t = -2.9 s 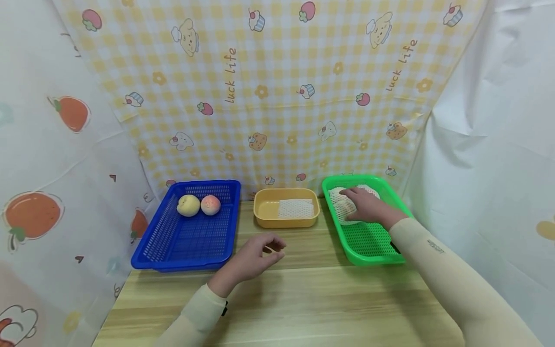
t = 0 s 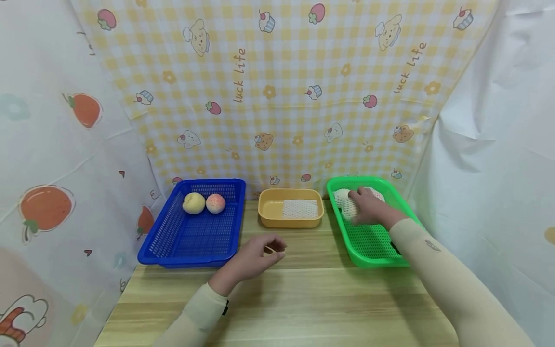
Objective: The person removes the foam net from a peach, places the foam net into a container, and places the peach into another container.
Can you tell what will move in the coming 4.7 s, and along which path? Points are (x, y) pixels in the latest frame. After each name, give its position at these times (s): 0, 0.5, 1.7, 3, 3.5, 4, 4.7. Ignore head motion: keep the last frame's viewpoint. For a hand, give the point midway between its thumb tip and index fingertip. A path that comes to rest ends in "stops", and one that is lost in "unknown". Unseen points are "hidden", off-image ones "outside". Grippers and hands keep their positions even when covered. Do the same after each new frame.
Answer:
yellow peach: (352, 209) (348, 203) (300, 230) (287, 258) (286, 258) (288, 255) (289, 249)
white foam net: (351, 209) (347, 203) (299, 230) (286, 258) (285, 258) (288, 255) (289, 249)
left hand: (283, 253) (281, 251) (277, 248) (277, 247) (277, 248) (273, 249) (272, 253)
right hand: (349, 209) (345, 205) (296, 233) (282, 260) (279, 259) (285, 249) (286, 250)

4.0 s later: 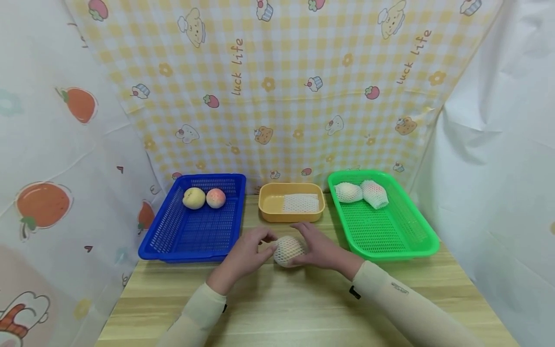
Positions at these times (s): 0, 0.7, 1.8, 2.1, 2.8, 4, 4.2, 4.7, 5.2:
yellow peach: (289, 251) (290, 244) (292, 241) (291, 242) (290, 245) (281, 239) (278, 238) (274, 235) (268, 230)
white foam net: (289, 251) (290, 244) (292, 241) (291, 242) (291, 244) (288, 240) (290, 239) (292, 235) (296, 226)
left hand: (273, 245) (272, 249) (269, 240) (272, 242) (280, 243) (277, 239) (275, 237) (274, 235) (270, 230)
right hand: (286, 245) (286, 245) (289, 243) (290, 245) (287, 249) (284, 243) (288, 242) (294, 241) (300, 230)

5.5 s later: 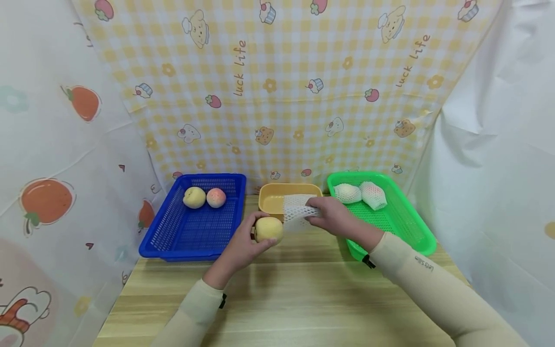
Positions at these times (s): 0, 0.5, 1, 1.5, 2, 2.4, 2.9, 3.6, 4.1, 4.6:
white foam net: (299, 213) (297, 197) (294, 189) (286, 181) (287, 185) (289, 195) (291, 199) (291, 200) (293, 196) (297, 194)
right hand: (303, 218) (301, 202) (299, 193) (292, 182) (292, 181) (293, 196) (295, 204) (293, 200) (294, 190) (298, 190)

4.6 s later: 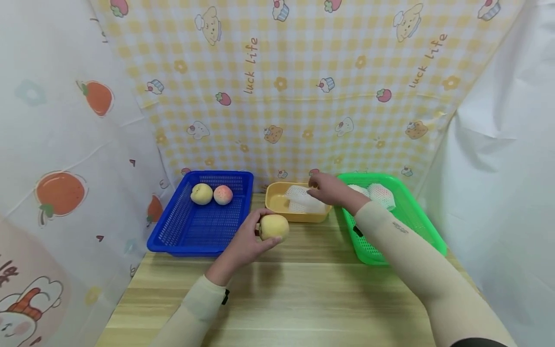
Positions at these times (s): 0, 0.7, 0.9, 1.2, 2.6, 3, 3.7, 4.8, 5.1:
yellow peach: (274, 227) (277, 227) (277, 227) (279, 229) (217, 197) (206, 191) (200, 206) stops
left hand: (274, 227) (277, 226) (277, 227) (279, 229) (216, 197) (205, 190) (198, 202) stops
right hand: (306, 190) (313, 219) (312, 225) (311, 231) (311, 240) (312, 243) (309, 248) (314, 250) (314, 251)

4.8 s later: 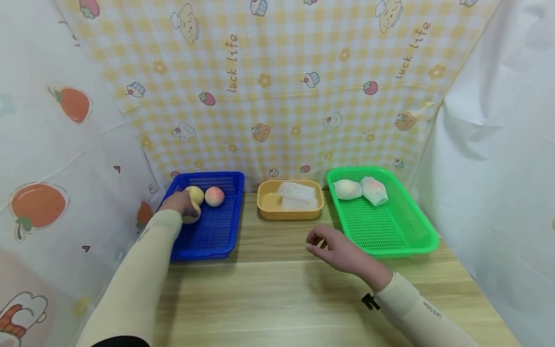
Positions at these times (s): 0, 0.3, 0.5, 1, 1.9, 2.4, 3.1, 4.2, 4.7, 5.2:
left hand: (187, 206) (188, 205) (188, 206) (188, 210) (242, 199) (281, 213) (345, 231) (365, 238) unknown
right hand: (305, 248) (305, 249) (306, 249) (307, 251) (313, 246) (324, 241) (360, 223) (374, 199) (371, 181) (364, 182)

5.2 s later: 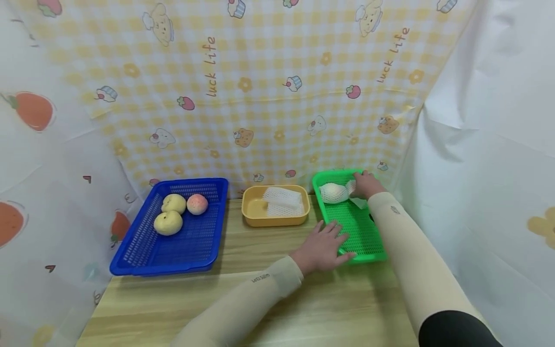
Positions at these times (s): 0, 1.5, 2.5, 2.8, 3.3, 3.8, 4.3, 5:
pink peach in white foam net: (357, 192) (359, 182) (352, 193) (338, 200) (309, 219) (286, 230) (267, 254) (264, 258)
left hand: (350, 245) (351, 248) (338, 238) (301, 232) (263, 229) (253, 225) (249, 223) (247, 224)
right hand: (350, 185) (354, 183) (347, 193) (334, 200) (302, 222) (280, 234) (264, 258) (260, 262)

